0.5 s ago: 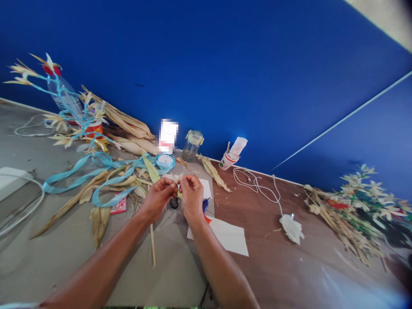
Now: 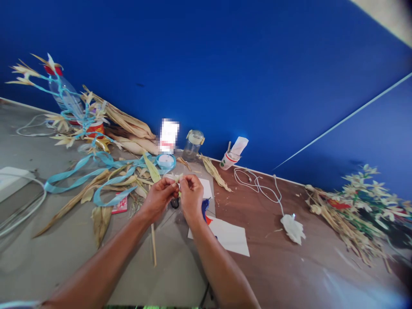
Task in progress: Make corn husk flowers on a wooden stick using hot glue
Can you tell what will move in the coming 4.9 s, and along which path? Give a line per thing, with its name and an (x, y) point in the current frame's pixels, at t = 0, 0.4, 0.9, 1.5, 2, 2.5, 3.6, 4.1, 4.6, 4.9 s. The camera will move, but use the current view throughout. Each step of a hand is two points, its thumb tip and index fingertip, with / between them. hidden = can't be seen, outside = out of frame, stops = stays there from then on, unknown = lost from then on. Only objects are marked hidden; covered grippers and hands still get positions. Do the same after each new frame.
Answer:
left hand: (179, 185)/(175, 186) (179, 185)/(175, 186) (177, 184)/(173, 185) (175, 182)/(172, 183) (177, 186)/(173, 184) (177, 185)/(177, 182) (175, 186)/(172, 183) (175, 185)/(172, 183) (172, 183)/(169, 180) (168, 180)/(165, 179)
right hand: (183, 178)/(181, 181) (182, 178)/(181, 181) (182, 179)/(180, 180) (179, 182)/(179, 180) (175, 183)/(177, 184) (178, 182)/(179, 183) (177, 186)/(177, 184) (176, 187)/(177, 186) (174, 186)/(177, 180) (181, 179)/(182, 177)

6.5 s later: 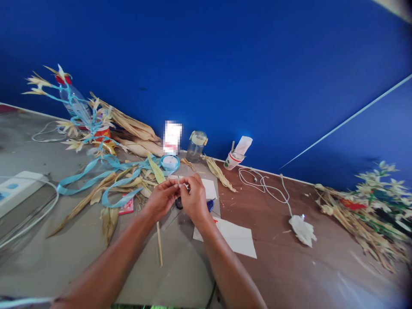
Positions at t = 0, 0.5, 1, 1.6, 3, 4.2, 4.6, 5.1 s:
small corn husk flower: (180, 182) (183, 187) (185, 192) (184, 191) (183, 185) stops
left hand: (181, 186)/(180, 183) (185, 190)/(184, 190) (187, 198)/(186, 199) (186, 196)/(184, 196) (180, 185)/(181, 183) (182, 185)/(184, 186) (183, 188)/(184, 193) (184, 187)/(184, 194)
right hand: (184, 185)/(179, 185) (191, 178)/(187, 181) (187, 189)/(188, 191) (192, 182)/(192, 182) (188, 187)/(184, 189) stops

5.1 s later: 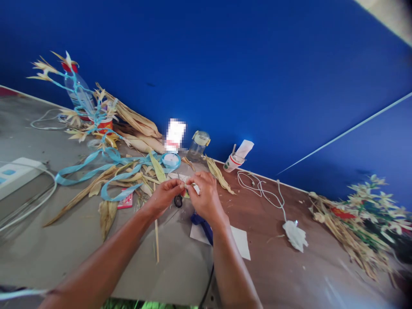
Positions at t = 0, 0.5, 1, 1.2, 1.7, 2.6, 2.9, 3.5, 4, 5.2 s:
small corn husk flower: (187, 184) (186, 182) (186, 183) (186, 182) (183, 181) (183, 179) (181, 177) (182, 178) (179, 177) (178, 175)
left hand: (185, 185)/(185, 192) (185, 184)/(184, 189) (184, 184)/(184, 189) (185, 183)/(184, 189) (184, 182)/(183, 186) (180, 179)/(179, 181) (181, 180)/(179, 180) (182, 180)/(179, 180) (181, 182)/(180, 182) (177, 179)/(176, 178)
right hand: (190, 186)/(186, 186) (188, 183)/(186, 183) (189, 183)/(186, 183) (188, 182)/(187, 185) (194, 177)/(191, 176) (197, 173)/(194, 179) (185, 181)/(184, 181) (185, 180)/(182, 180) (182, 181)/(181, 182) (184, 179)/(183, 176)

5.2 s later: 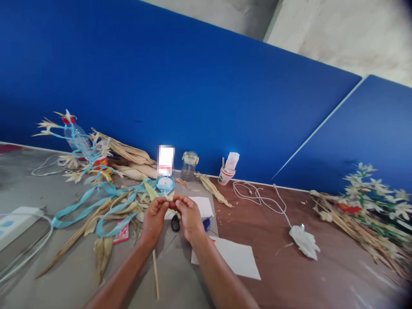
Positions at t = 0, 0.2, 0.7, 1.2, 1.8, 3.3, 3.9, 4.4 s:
small corn husk flower: (171, 198) (173, 200) (163, 194) (157, 193) (157, 195) (172, 204) (171, 202) (167, 200)
pale green corn husk piece: (173, 214) (173, 214) (173, 214) (171, 209) (166, 206) (185, 201) (186, 196) (187, 195)
left hand: (170, 202)/(169, 202) (168, 202)/(167, 201) (165, 198)/(162, 200) (159, 196)/(156, 197) (158, 196)/(157, 198) (180, 210)/(178, 213) (178, 207)/(177, 210) (173, 202)/(173, 205)
right hand: (176, 202)/(174, 199) (179, 202)/(178, 198) (192, 195)/(189, 192) (177, 206)/(174, 208) (172, 200)/(170, 202) (199, 187)/(197, 188) (187, 196)/(189, 201) (188, 196)/(190, 202)

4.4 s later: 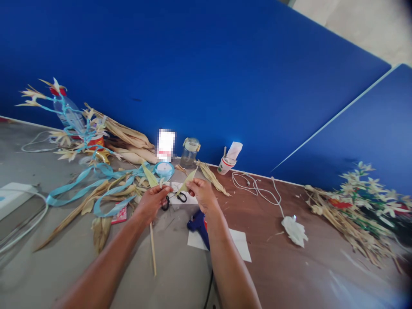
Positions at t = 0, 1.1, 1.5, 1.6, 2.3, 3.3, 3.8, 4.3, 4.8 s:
black-handled scissors: (173, 194) (173, 194) (166, 195) (165, 195) (166, 198) (173, 195) (169, 195) (188, 185) (176, 182)
pale green corn husk piece: (187, 182) (157, 183) (155, 178) (155, 178) (158, 180) (158, 178) (157, 179) (166, 186) (170, 192)
left hand: (173, 188)/(172, 191) (160, 181)/(153, 184) (154, 179)/(151, 184) (155, 179)/(151, 185) (158, 180)/(150, 190) (157, 179)/(148, 188) (158, 180)/(149, 189) (164, 183)/(154, 189) (172, 188)/(170, 185)
right hand: (187, 182)/(190, 189) (179, 191)/(178, 193) (168, 199)/(176, 192) (165, 201)/(174, 192) (174, 202)/(174, 197) (176, 198)/(168, 200) (173, 202)/(168, 200) (187, 190)/(188, 185) (174, 194)/(177, 186)

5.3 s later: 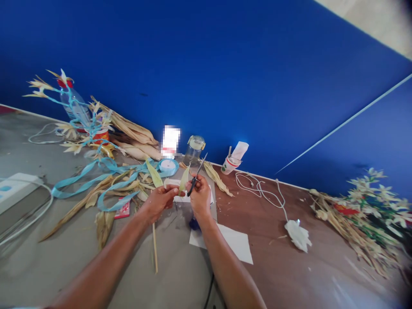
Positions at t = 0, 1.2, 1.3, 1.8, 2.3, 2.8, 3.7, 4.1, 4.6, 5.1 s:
black-handled scissors: (197, 174) (202, 173) (207, 172) (182, 192) (183, 197) (180, 196) (176, 193) stops
pale green corn husk piece: (184, 179) (185, 182) (174, 184) (165, 179) (164, 176) (166, 177) (164, 176) (164, 175) (162, 176) (159, 177)
left hand: (179, 189)/(180, 191) (180, 191)/(177, 195) (178, 188)/(176, 190) (171, 183)/(169, 184) (168, 181)/(166, 181) (170, 182)/(168, 182) (169, 182)/(168, 182) (168, 181)/(167, 183) (166, 180)/(164, 184) (164, 181)/(160, 185)
right hand: (188, 183)/(193, 175) (192, 181)/(197, 172) (197, 178)/(200, 172) (186, 204)/(178, 202) (186, 208)/(181, 209) (178, 208)/(176, 207) (172, 203)/(171, 203) stops

